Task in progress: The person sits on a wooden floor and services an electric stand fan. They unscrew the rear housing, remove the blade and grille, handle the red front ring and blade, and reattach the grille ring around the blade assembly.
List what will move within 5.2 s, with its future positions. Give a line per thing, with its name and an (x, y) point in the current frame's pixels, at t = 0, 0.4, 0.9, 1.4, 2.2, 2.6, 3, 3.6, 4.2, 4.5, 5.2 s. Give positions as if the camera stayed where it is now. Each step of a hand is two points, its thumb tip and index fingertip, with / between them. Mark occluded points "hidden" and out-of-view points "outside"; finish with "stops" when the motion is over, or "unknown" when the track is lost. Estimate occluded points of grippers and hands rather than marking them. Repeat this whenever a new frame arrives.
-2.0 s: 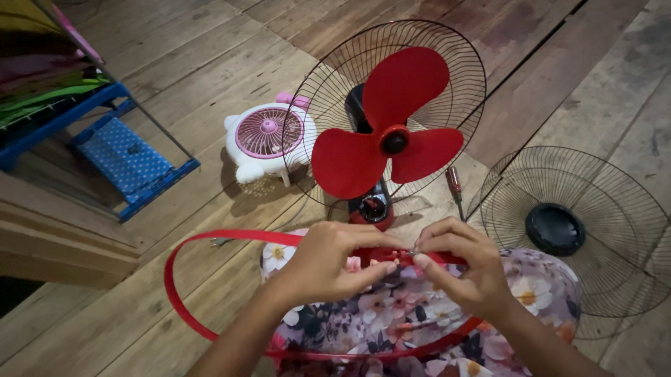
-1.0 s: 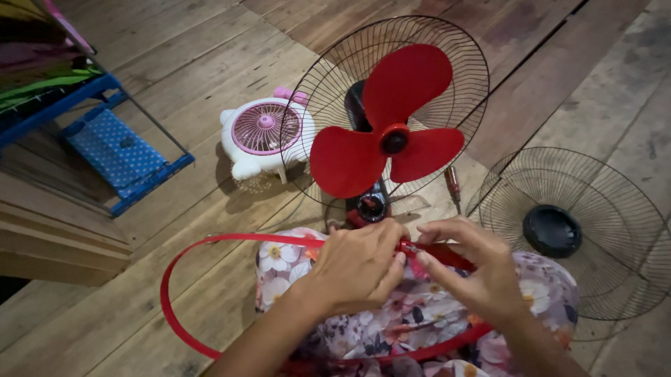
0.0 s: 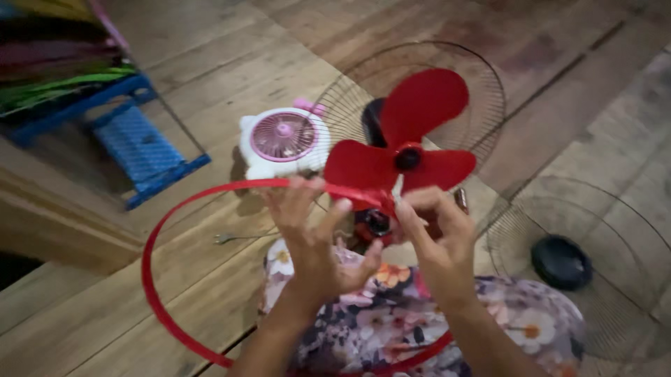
red plastic fan grille ring: (306, 281) (27, 167) (253, 319) (270, 311) (278, 300) (274, 311) (271, 313) (271, 314) (271, 322) (268, 322) (274, 315)
left hand: (380, 238)/(343, 199) (271, 198)/(214, 83) (356, 292)/(336, 250) (349, 303)/(329, 260) (353, 270)/(359, 270) (358, 273)/(359, 275) (353, 274)/(357, 285) (352, 274)/(361, 285) (357, 303)/(356, 301) (352, 305)/(339, 281) (361, 303)/(359, 276)
right hand: (402, 207)/(401, 211) (267, 135)/(263, 141) (358, 275)/(359, 275) (356, 291)/(360, 291) (369, 293)/(370, 285) (363, 302)/(366, 291) (360, 302)/(364, 289) (366, 304)/(367, 295) (365, 302)/(371, 305) (361, 309)/(363, 318) (371, 309)/(373, 306)

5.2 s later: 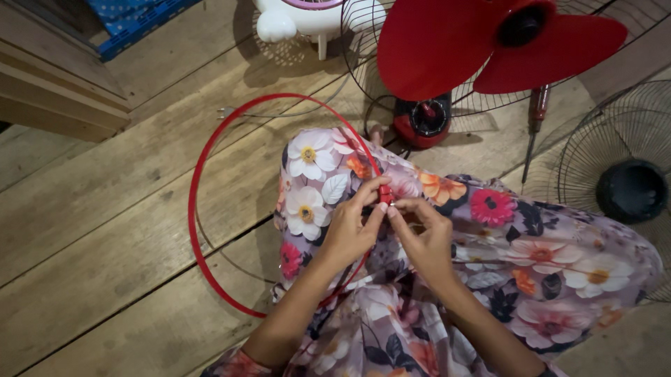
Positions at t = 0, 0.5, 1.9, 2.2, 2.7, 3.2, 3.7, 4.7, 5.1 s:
red plastic fan grille ring: (287, 205) (288, 203) (288, 207) (287, 208) (303, 191) (292, 187) (462, 80) (454, 18) (457, 22)
left hand: (382, 206)/(385, 177) (384, 208)/(386, 180) (387, 208)/(388, 180) (388, 209)/(387, 181) (369, 188)/(384, 146) (345, 80)/(348, 73) outside outside outside
right hand: (391, 212)/(394, 209) (396, 212)/(403, 203) (399, 215)/(405, 202) (400, 216)/(407, 202) (387, 220)/(383, 195) (420, 195)/(419, 176) outside outside outside

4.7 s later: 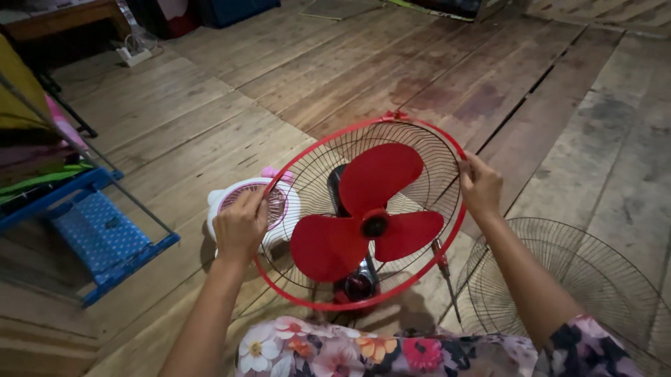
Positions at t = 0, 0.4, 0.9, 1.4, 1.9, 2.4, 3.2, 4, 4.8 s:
red plastic fan grille ring: (361, 213) (363, 214) (362, 209) (366, 194) (354, 197) (361, 194) (368, 193) stops
left hand: (264, 200)/(263, 189) (270, 208)/(270, 193) (261, 217)/(259, 201) (274, 277)/(268, 278) (299, 288)/(291, 292) (331, 291)/(323, 284) (340, 299)/(330, 288) (342, 295)/(330, 285) (314, 284)/(315, 295)
right hand: (462, 161)/(464, 151) (460, 165)/(458, 153) (461, 172)/(464, 167) (435, 236)/(432, 232) (398, 257)/(395, 256) (402, 258)/(399, 253) (405, 258)/(401, 249) (406, 260)/(407, 250) (405, 261)/(407, 250)

